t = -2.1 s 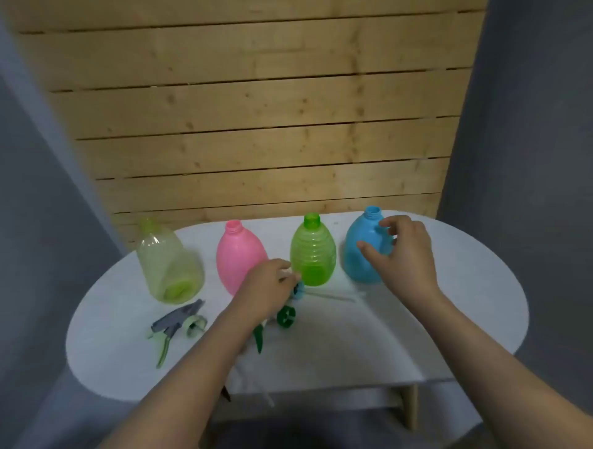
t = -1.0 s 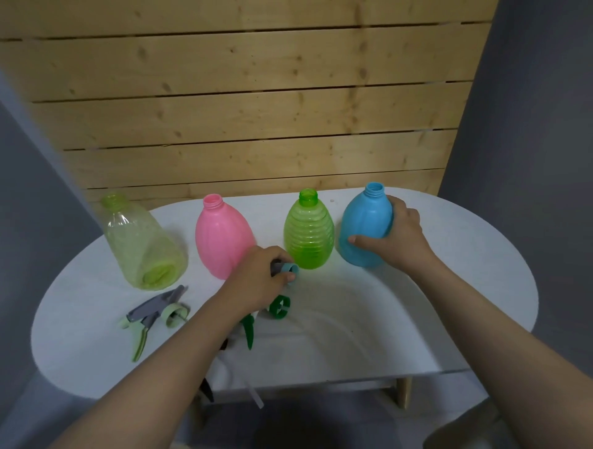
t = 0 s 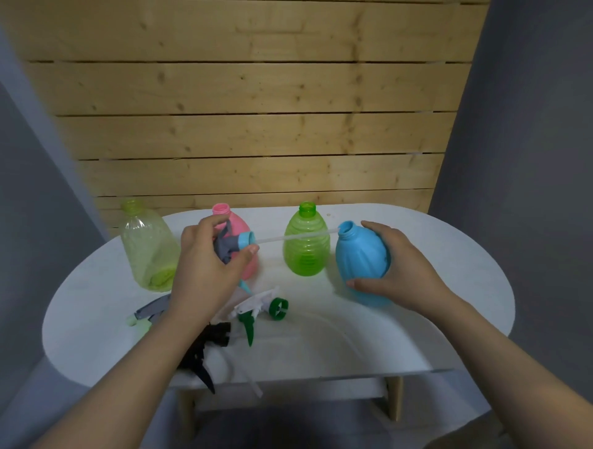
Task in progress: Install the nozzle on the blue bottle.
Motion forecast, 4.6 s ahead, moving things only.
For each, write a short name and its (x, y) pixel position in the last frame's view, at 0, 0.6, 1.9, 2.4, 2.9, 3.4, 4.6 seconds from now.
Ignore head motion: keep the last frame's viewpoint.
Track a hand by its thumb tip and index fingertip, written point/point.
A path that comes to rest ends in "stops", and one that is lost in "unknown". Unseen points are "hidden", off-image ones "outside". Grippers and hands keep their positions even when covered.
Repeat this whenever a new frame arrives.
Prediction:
blue plastic bottle: (362, 261) (342, 270) (332, 283) (321, 266) (324, 273) stops
gray and blue spray nozzle: (229, 245) (254, 255) (255, 283) (238, 280) (243, 281) (239, 276) (238, 276)
left hand: (253, 244)/(229, 214) (286, 263)/(264, 222) (286, 271)/(285, 264) (271, 263)/(272, 256) (277, 278)/(270, 264) (271, 277)/(268, 261) (268, 276)/(268, 262)
right hand: (346, 285)/(361, 220) (334, 305)/(332, 239) (326, 295)/(320, 234) (351, 262)/(339, 238) (355, 234)/(339, 241) (347, 245)/(329, 247) (353, 245)/(340, 241)

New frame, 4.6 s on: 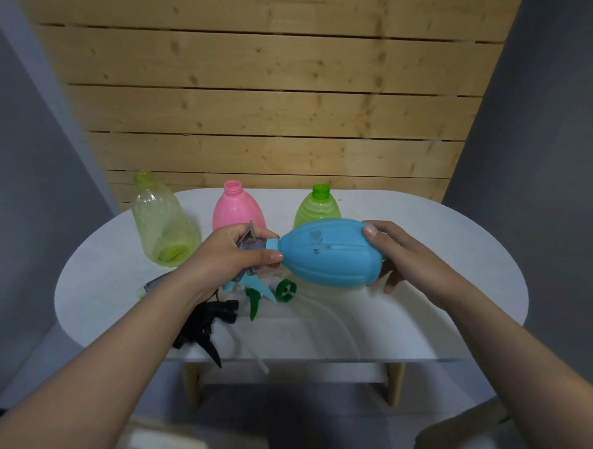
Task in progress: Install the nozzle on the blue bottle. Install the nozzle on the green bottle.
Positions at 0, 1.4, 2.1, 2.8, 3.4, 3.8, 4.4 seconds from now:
blue plastic bottle: (333, 253) (357, 272) (391, 226) stops
gray and blue spray nozzle: (249, 254) (285, 239) (389, 160) (397, 169) stops
ribbed green bottle: (318, 208) (318, 208) (318, 208) (318, 208) (328, 221) (329, 249) (337, 264)
left hand: (279, 256)/(279, 242) (319, 259)/(314, 233) (346, 239)/(335, 217) (321, 220)/(318, 210) (342, 226)/(313, 193) (331, 242)/(318, 217) (285, 284)/(278, 261)
right hand: (368, 228)/(354, 225) (342, 290)/(340, 230) (376, 224)/(406, 201) (395, 224)/(425, 196) (373, 234)/(379, 220) (331, 270)/(330, 224) (327, 280)/(343, 228)

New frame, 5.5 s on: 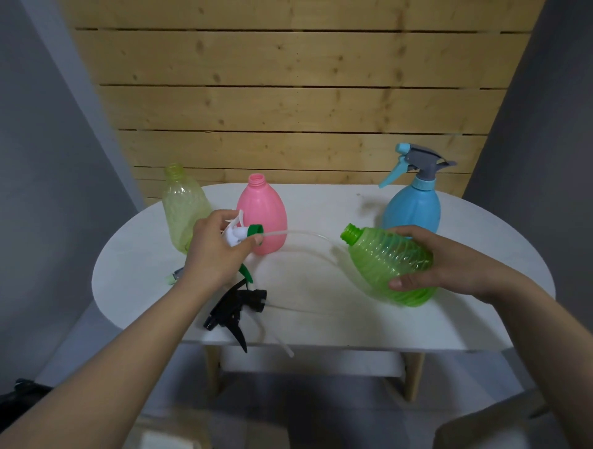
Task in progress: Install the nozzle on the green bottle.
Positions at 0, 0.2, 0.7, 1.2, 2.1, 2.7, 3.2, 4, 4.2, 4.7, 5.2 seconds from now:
ribbed green bottle: (391, 265) (394, 261) (388, 264) (366, 277) (369, 280) (355, 256) (357, 259) (350, 250) (356, 258) (349, 244) (350, 247)
white and green spray nozzle: (238, 236) (230, 232) (240, 235) (284, 249) (283, 261) (272, 252) (274, 253) (270, 250) (274, 257) (269, 249) (270, 249)
left hand: (259, 233)/(239, 211) (251, 227)/(226, 207) (263, 228)/(240, 211) (312, 253)/(294, 228) (315, 269)/(315, 250) (304, 251)/(305, 241) (303, 256)/(306, 242) (299, 251)/(297, 237) (304, 261)/(302, 243) (297, 252)/(295, 236) (298, 250)/(296, 236)
right hand: (390, 286)/(380, 233) (390, 282)/(383, 230) (384, 286)/(377, 231) (367, 303)/(356, 242) (368, 274)/(347, 250) (377, 244)/(357, 231) (384, 226)/(356, 244) (380, 255)/(363, 221) (377, 233)/(364, 253) (380, 254)/(367, 218) (380, 235)/(361, 230)

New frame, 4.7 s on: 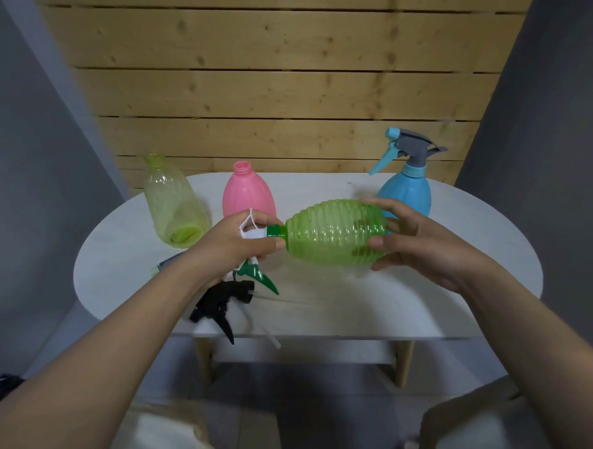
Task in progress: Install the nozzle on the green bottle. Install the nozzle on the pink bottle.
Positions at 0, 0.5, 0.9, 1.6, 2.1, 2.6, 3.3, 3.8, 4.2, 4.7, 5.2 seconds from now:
ribbed green bottle: (336, 232) (338, 236) (336, 240) (338, 245) (342, 254) (341, 225) (331, 212) stops
white and green spray nozzle: (253, 239) (254, 238) (252, 242) (251, 240) (268, 228) (327, 154) stops
black spray nozzle: (218, 303) (218, 303) (218, 303) (218, 303) (218, 303) (218, 303) (218, 303) (218, 303) (218, 303) (192, 308) (143, 277)
left hand: (283, 241)/(282, 225) (285, 239)/(282, 225) (280, 245)/(277, 231) (288, 248)/(273, 234) (300, 242)/(292, 226) (303, 201)/(305, 192) (313, 202)/(315, 186) (290, 223)/(303, 225) (246, 273)/(249, 260) (234, 280)/(235, 262) (208, 243)/(210, 246)
right hand: (368, 243)/(356, 206) (367, 223)/(350, 218) (362, 243)/(353, 220) (365, 225)/(349, 239) (347, 272)/(343, 225) (332, 239)/(352, 207) (315, 225)/(339, 192) (323, 238)/(341, 231) (273, 276)/(277, 269) (265, 291)/(267, 292) (237, 255)/(238, 254)

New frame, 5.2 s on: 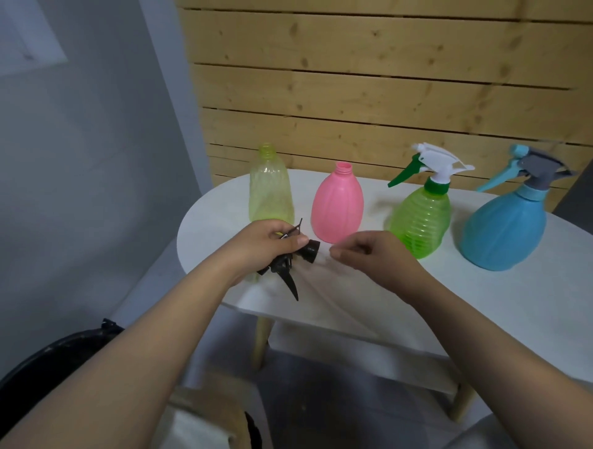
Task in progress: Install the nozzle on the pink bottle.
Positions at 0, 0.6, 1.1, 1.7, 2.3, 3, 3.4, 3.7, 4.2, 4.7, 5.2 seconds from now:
pink plastic bottle: (337, 205) (333, 204) (367, 208) (525, 277) (509, 300) (469, 301) (481, 315) (459, 287) (451, 255) (437, 268) (439, 267)
black spray nozzle: (286, 257) (264, 249) (278, 247) (317, 246) (338, 240) (400, 263) (396, 274) (381, 264) (374, 259) (365, 265) (361, 267)
left hand: (307, 236)/(305, 239) (286, 226)/(284, 239) (309, 252)/(297, 243) (338, 236)/(327, 232) (352, 230)/(342, 223) (419, 271)/(408, 258) (415, 282)/(412, 267) (395, 260)/(396, 257) (388, 259)/(383, 243) (377, 267)/(378, 254) (374, 270)/(372, 255)
right hand: (330, 251)/(331, 251) (315, 210)/(352, 182) (351, 215)/(379, 173) (499, 272)/(496, 224) (480, 311)/(474, 251) (447, 312)/(429, 253) (457, 315)/(425, 267) (463, 282)/(439, 229) (490, 232)/(458, 227) (469, 247)/(436, 247) (482, 242)/(443, 260)

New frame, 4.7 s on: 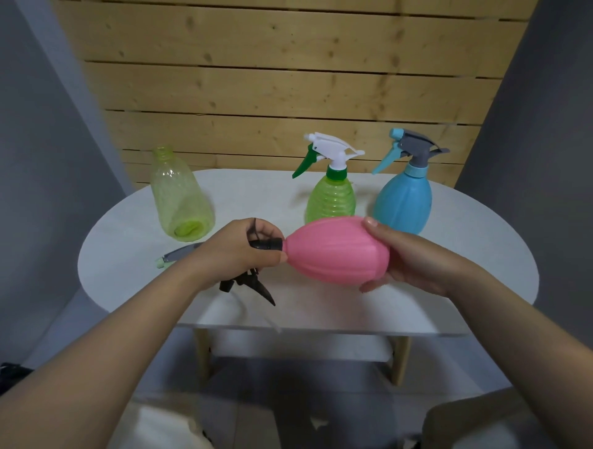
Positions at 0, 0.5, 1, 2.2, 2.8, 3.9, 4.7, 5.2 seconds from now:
pink plastic bottle: (336, 250) (337, 249) (334, 250) (315, 241) (318, 243) (320, 245) (320, 250) (324, 250)
black spray nozzle: (253, 258) (250, 260) (249, 252) (236, 243) (237, 245) (240, 243) stops
left hand: (285, 257)/(284, 244) (282, 261)/(280, 246) (281, 261)/(280, 238) (266, 247)/(263, 232) (268, 250)/(267, 233) (267, 250)/(267, 231) (272, 252)/(269, 237) (272, 251)/(271, 235)
right hand: (359, 227)/(339, 231) (366, 221)/(346, 242) (366, 217)/(340, 249) (357, 234)/(343, 208) (364, 219)/(345, 207) (355, 227)/(338, 237) (359, 225)/(336, 236) (364, 222)/(337, 247)

